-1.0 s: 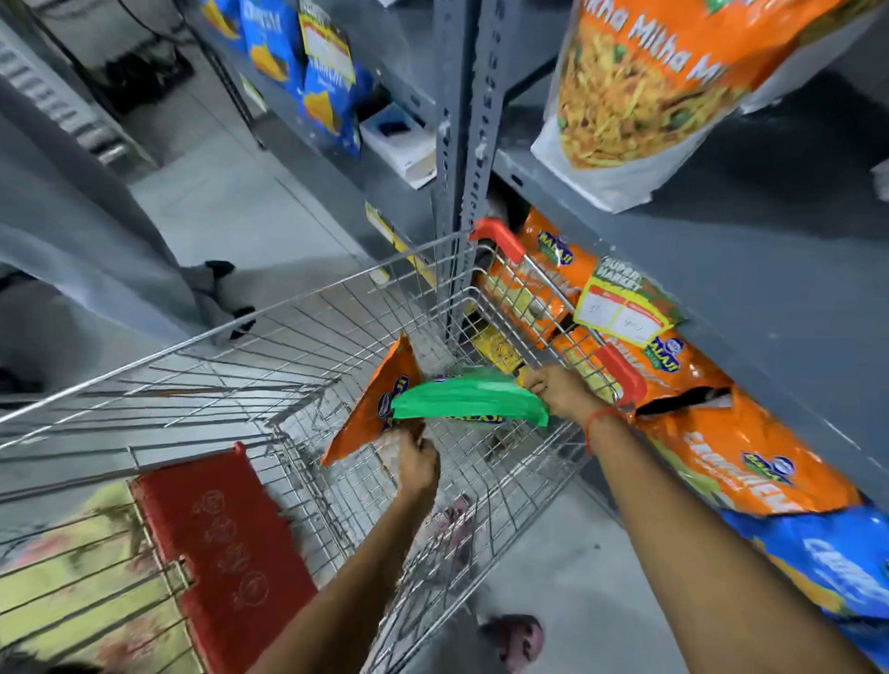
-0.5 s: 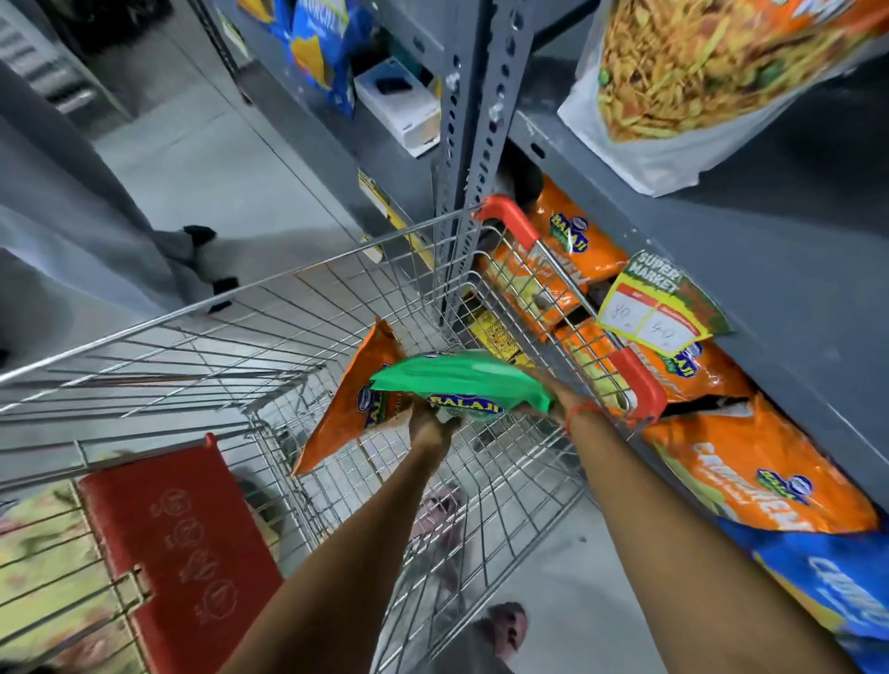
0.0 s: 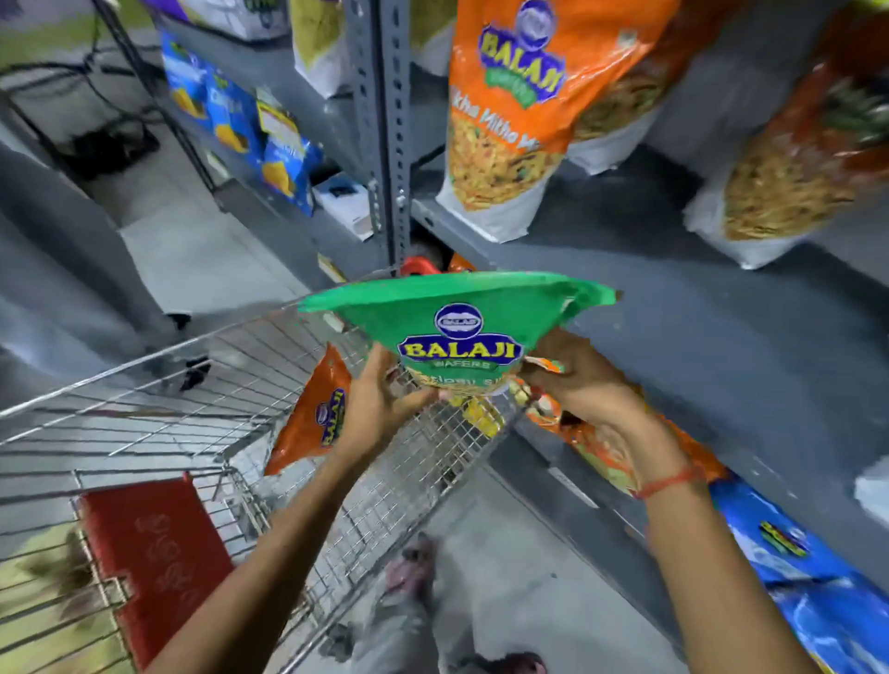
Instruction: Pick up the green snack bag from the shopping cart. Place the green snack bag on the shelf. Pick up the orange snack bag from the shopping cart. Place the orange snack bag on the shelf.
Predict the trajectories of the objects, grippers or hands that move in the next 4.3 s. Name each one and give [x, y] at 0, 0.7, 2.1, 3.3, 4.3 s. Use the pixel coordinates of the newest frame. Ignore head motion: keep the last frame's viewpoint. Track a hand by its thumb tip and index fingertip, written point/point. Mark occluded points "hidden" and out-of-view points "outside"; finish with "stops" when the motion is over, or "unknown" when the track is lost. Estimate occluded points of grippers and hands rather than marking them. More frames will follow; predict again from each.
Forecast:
green Balaji snack bag: [460, 338] outside hidden hidden hidden
orange Balaji snack bag: [314, 413] [314, 413] [314, 413] [331, 413] [760, 229]
left hand: [446, 390]/[412, 364] outside [687, 478]/[674, 466] [348, 441]/[333, 430] [670, 286]/[676, 269]
right hand: [511, 366]/[504, 334] outside [747, 491]/[741, 466] [366, 405]/[350, 402] [745, 347]/[779, 306]

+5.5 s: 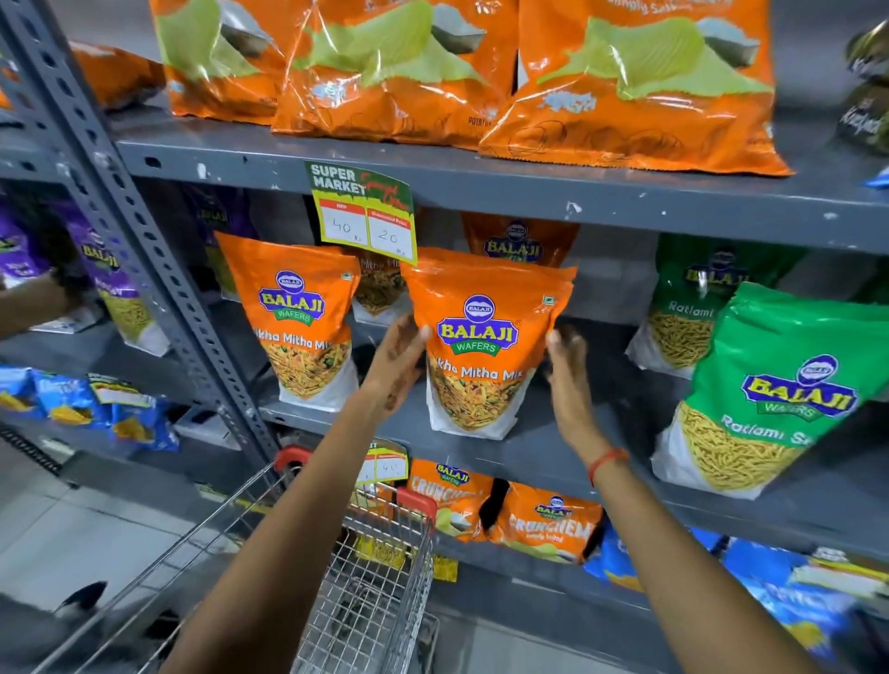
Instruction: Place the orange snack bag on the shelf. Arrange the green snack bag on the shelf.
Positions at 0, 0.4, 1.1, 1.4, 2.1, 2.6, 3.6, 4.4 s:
orange Balaji snack bag: [479, 341] [487, 348] [488, 345] [558, 430] stops
left hand: [436, 327]/[433, 311] [454, 430]/[446, 402] [461, 419]/[414, 362] [574, 425]/[554, 367] outside outside outside outside
right hand: [544, 335]/[554, 328] [479, 432]/[513, 394] [485, 406]/[553, 371] [634, 403]/[666, 370] outside outside outside outside

